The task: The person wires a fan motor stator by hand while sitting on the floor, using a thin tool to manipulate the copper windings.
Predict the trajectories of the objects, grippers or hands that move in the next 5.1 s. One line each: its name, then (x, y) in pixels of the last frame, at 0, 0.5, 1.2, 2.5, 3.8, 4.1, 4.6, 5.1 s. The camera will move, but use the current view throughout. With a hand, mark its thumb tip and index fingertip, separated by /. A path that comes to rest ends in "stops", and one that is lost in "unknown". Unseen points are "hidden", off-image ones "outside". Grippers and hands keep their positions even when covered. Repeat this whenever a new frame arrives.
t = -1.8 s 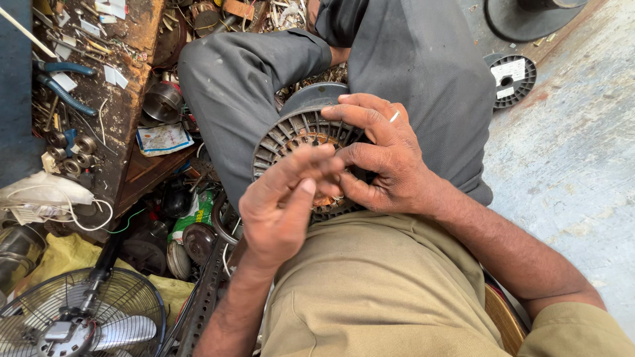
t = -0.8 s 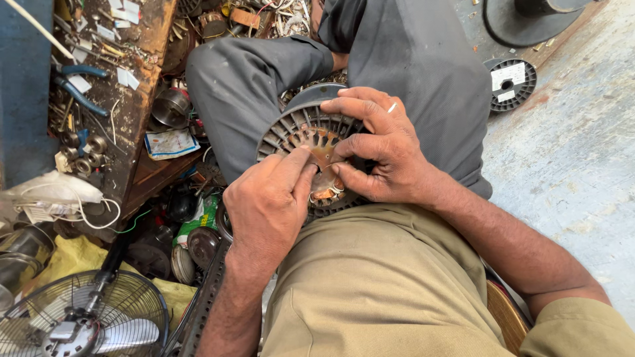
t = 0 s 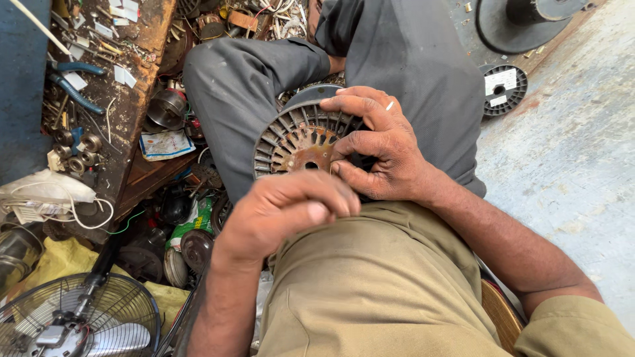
round slotted motor stator with copper windings: (312, 166) (310, 163) (312, 163) (313, 164) (313, 162) (313, 163) (317, 159) (318, 153)
large grey ribbed plastic spool: (314, 155) (314, 154) (316, 155) (313, 159) (311, 158) (309, 160) (301, 168) (270, 200)
left hand: (322, 209)/(341, 202) (296, 169)/(277, 106) (321, 143)/(306, 120) (293, 177)/(307, 130) (327, 147)/(294, 113) (327, 140)/(301, 124) (314, 133)/(301, 126) (313, 138)/(300, 127)
right hand: (336, 166)/(337, 155) (333, 161)/(335, 153) (331, 163)/(333, 154) (333, 165)/(335, 152) (336, 161)/(337, 151) (336, 161)/(338, 152) (330, 164)/(324, 151) (334, 163)/(330, 149)

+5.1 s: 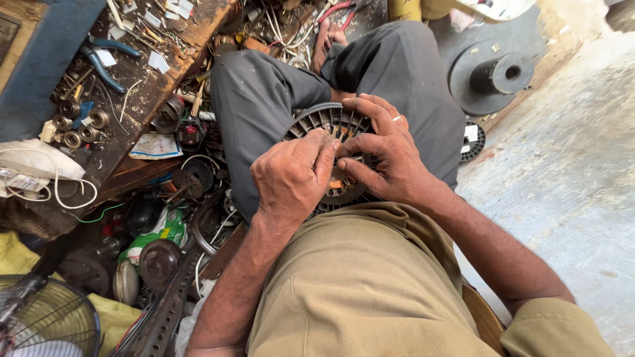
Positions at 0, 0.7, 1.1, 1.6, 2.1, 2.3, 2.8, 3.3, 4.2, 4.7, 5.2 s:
left hand: (334, 140)/(323, 129) (336, 167)/(332, 158) (338, 170)/(333, 172) (344, 161)/(340, 154) (346, 143)/(336, 141) (339, 139)/(331, 138) (242, 153)/(251, 143) (359, 178)/(331, 137) (172, 193)/(168, 189) (328, 191)/(320, 172) (296, 159)/(293, 153)
right hand: (344, 168)/(342, 156) (355, 140)/(359, 131) (357, 131)/(358, 124) (358, 137)/(361, 133) (360, 138)/(363, 138) (359, 139)/(363, 138) (360, 160)/(362, 155) (324, 225)/(320, 216) (409, 100)/(418, 82) (413, 94)/(418, 83) (415, 96)/(420, 86)

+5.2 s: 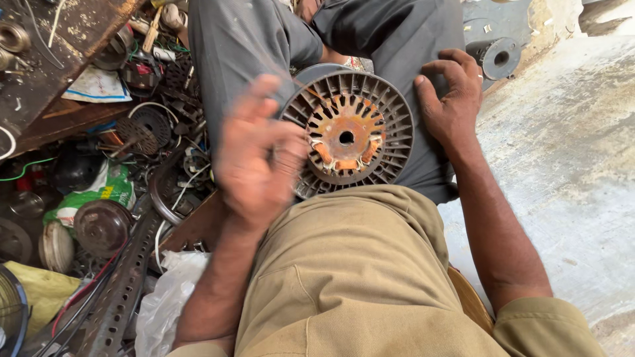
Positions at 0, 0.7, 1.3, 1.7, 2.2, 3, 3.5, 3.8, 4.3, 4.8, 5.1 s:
large grey ribbed plastic spool: (347, 136) (347, 136) (347, 136) (337, 140) (334, 135) (335, 144) (348, 146) (343, 147) (344, 141) stops
left hand: (302, 142)/(299, 134) (268, 101)/(254, 71) (303, 163)/(296, 138) (296, 160)/(298, 140) (320, 170)/(332, 158) (281, 135)/(269, 102) (281, 138)/(274, 108) (276, 139)/(263, 108) (285, 131)/(275, 98) (290, 130)/(287, 103) (290, 130)/(287, 101)
right hand: (421, 82)/(426, 72) (424, 82)/(429, 73) (345, 189)/(371, 101) (334, 192)/(361, 99) (330, 187)/(358, 94) (357, 196)/(371, 118) (245, 129)/outside (184, 204)/(197, 83) (416, 178)/(417, 125) (392, 110)/(396, 91) (391, 108)/(391, 93)

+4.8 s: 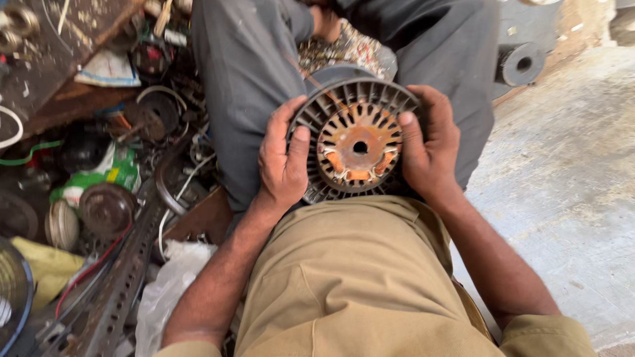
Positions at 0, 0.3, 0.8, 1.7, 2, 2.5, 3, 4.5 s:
round slotted motor stator with copper windings: (360, 147) (360, 147) (360, 147) (324, 221) (338, 236) (349, 178) (354, 154) (342, 153)
left hand: (301, 128)/(299, 99) (301, 128)/(299, 97) (351, 173)/(304, 104) (275, 317)/(317, 135) (306, 328)/(323, 141) (366, 215)/(367, 157) (363, 201)/(358, 122) (366, 192)/(346, 134)
right hand: (408, 112)/(413, 92) (407, 110)/(407, 94) (406, 108)/(404, 95) (402, 104)/(399, 89) (402, 104)/(399, 88) (399, 105)/(397, 87) (399, 106)/(397, 90) (396, 101)/(385, 90)

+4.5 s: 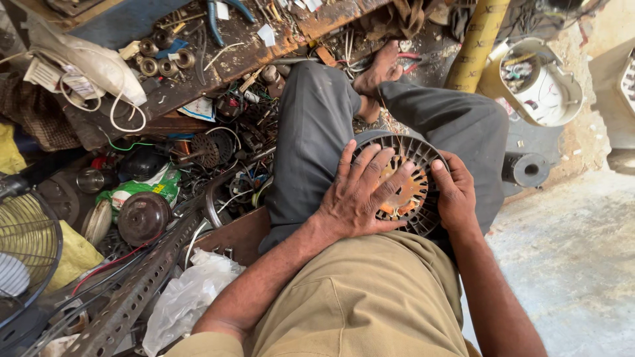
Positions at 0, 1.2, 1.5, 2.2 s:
round slotted motor stator with copper windings: (394, 186) (188, 28) (191, 25) (205, 12)
left hand: (404, 224)/(408, 167) (195, 38)/(220, 3) (190, 36)/outside (195, 38)/outside
right hand: (437, 163)/(428, 155) (447, 157)/(436, 150) stops

